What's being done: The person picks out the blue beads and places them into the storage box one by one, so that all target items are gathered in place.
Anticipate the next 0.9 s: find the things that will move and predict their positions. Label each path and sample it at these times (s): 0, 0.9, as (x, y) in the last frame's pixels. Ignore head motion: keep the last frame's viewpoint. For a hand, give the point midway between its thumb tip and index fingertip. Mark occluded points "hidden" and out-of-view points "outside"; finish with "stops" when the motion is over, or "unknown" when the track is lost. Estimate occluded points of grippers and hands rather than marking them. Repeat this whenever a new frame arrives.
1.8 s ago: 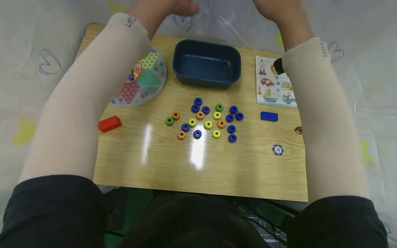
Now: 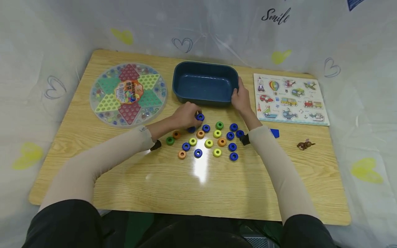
blue ring bead: (200, 117) (198, 73)
left hand: (200, 119) (195, 77)

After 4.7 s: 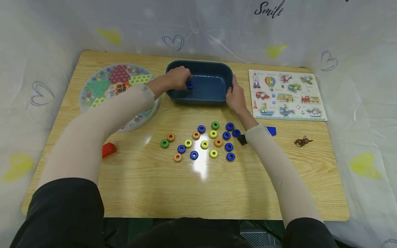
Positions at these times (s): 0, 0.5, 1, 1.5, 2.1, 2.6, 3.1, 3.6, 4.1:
blue ring bead: (181, 149) (181, 149) (181, 149) (181, 149) (183, 148) (183, 146) (190, 125) (197, 83) hidden
left hand: (188, 86) (185, 90) (190, 90) (189, 119) (179, 151) (180, 149) (191, 127) (198, 82) (199, 84)

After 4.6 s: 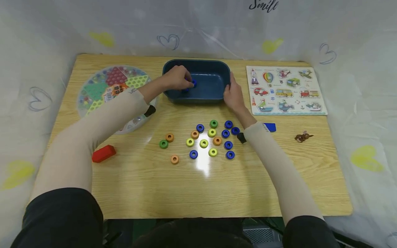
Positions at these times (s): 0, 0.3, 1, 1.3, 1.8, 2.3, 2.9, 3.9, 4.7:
blue ring bead: (200, 128) (200, 128) (201, 127) (201, 128) (202, 106) (199, 86) (196, 91) stops
blue ring bead: (194, 154) (194, 154) (194, 154) (194, 154) (194, 154) (194, 154) (194, 154) (194, 154) (199, 143)

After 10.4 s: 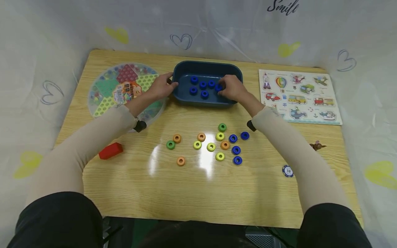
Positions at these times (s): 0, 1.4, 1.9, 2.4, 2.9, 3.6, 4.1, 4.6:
blue ring bead: (233, 138) (233, 138) (232, 138) (232, 137) (233, 110) (226, 81) (218, 84) (218, 83)
right hand: (217, 89) (235, 126) (231, 140) (231, 138) (231, 113) (225, 82) (219, 83) (217, 82)

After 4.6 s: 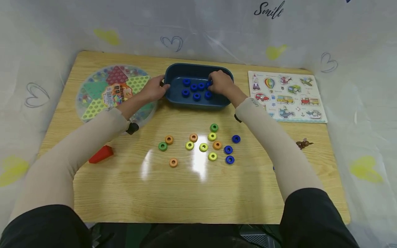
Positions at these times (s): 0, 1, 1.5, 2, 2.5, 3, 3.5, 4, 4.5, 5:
blue ring bead: (208, 84) (218, 85) stops
blue ring bead: (236, 138) (236, 138) (235, 138) (234, 119) (222, 90) (218, 91) stops
right hand: (207, 84) (238, 129) (232, 141) (232, 121) (219, 93) (216, 93) (216, 91) (221, 105) (226, 135) (224, 150)

